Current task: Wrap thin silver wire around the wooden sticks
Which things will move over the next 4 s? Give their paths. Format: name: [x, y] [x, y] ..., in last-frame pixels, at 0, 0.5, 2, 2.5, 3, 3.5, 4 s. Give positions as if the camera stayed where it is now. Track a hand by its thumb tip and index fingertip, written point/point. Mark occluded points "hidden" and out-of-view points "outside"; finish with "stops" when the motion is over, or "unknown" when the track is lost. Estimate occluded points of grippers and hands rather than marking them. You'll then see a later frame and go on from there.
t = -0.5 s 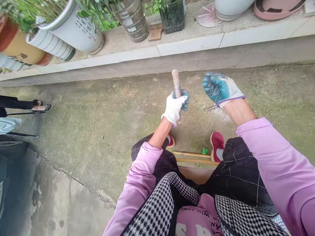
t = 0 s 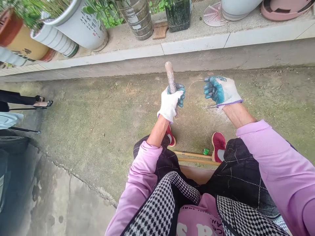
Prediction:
wire-wrapped wooden stick: [173, 89] [179, 89] [179, 94] [177, 93] [178, 94] [180, 95] [183, 91]
thin silver wire: [198, 81] hidden [193, 93] [191, 90] stops
left hand: [187, 88]/[181, 87] [188, 93]/[185, 90] [195, 95]/[190, 92] [190, 94]/[186, 89] [191, 92]/[187, 89] [194, 93]/[190, 90] [198, 93]/[192, 85]
right hand: [204, 78]/[206, 80] [195, 85]/[199, 81] [188, 96]/[194, 97] [194, 92]/[194, 90] [187, 99]/[187, 95] [189, 92]/[195, 91] [192, 89]/[198, 90]

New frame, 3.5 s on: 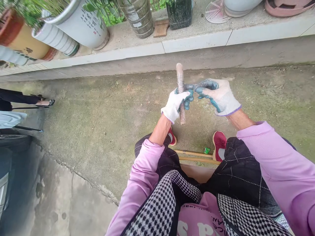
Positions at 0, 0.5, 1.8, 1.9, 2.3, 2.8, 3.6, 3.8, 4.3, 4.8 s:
wire-wrapped wooden stick: [181, 93] [184, 89] [194, 103] [194, 107] [190, 142] [203, 178] [211, 213] [210, 220] [204, 201] [193, 192]
left hand: [195, 91]/[192, 89] [199, 91]/[193, 84] [194, 83]/[202, 99] [190, 85]/[205, 100] [186, 122]/[206, 120] [190, 168]/[228, 166] outside/[222, 208] [204, 218]/[222, 227] [199, 207]/[214, 204] [192, 187]/[209, 192]
right hand: [191, 90]/[197, 89] [194, 87]/[200, 88] [195, 90]/[199, 88] [196, 94]/[199, 91] [213, 142]/[221, 141] [207, 209]/[206, 181] [216, 200]/[228, 188] outside/[218, 197] [211, 191]/[212, 180] [209, 170]/[211, 166]

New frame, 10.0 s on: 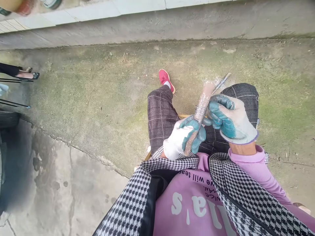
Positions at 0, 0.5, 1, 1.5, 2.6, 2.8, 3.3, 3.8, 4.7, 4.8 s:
left hand: [199, 122]/[205, 127] [194, 118]/[204, 127] [193, 121]/[204, 124] [208, 125]/[199, 122] [207, 121]/[203, 115] [205, 125]/[195, 110] [201, 122]/[192, 107] [190, 119]/[189, 112] [196, 119]/[189, 112] [198, 120]/[190, 113]

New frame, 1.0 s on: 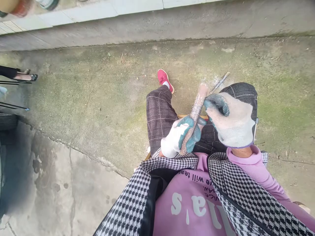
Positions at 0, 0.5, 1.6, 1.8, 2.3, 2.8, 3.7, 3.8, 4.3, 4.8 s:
wire-wrapped wooden stick: [194, 118] [198, 117] [201, 120] [197, 119] [194, 115] [195, 113] [194, 116] [194, 116] [197, 119] [197, 120]
left hand: [192, 122]/[203, 124] [207, 125]/[199, 121] [206, 121]/[202, 115] [204, 125]/[194, 110] [200, 122]/[191, 107] [190, 119]/[189, 112] [195, 119]/[188, 112] [197, 120]/[189, 113] [206, 125]/[195, 116] [206, 122]/[196, 124]
right hand: [204, 104]/[207, 107] [202, 107]/[208, 106] [205, 105]/[204, 112] [199, 110]/[200, 108] [199, 109]/[208, 118] [210, 106]/[216, 121] [203, 106]/[202, 113] [207, 105]/[209, 117] [217, 95]/[209, 97] [203, 106]/[205, 99]

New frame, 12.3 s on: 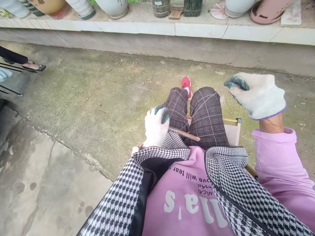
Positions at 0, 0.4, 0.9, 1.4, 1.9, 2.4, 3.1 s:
thin silver wire: [212, 93] [210, 99] [205, 101] [206, 104] [208, 101] hidden hidden
left hand: [165, 117]/[168, 111] [210, 100]/[206, 100] [203, 103]/[203, 104] [203, 106]/[201, 106] [206, 97]/[203, 101] [204, 96]/[200, 103] [199, 107]/[201, 100]
right hand: [230, 89]/[225, 87] [209, 99]/[211, 102] [207, 103]/[206, 106] [211, 103]/[209, 103] [212, 85]/[211, 90] [205, 92]/[205, 93] [202, 90]/[204, 93]

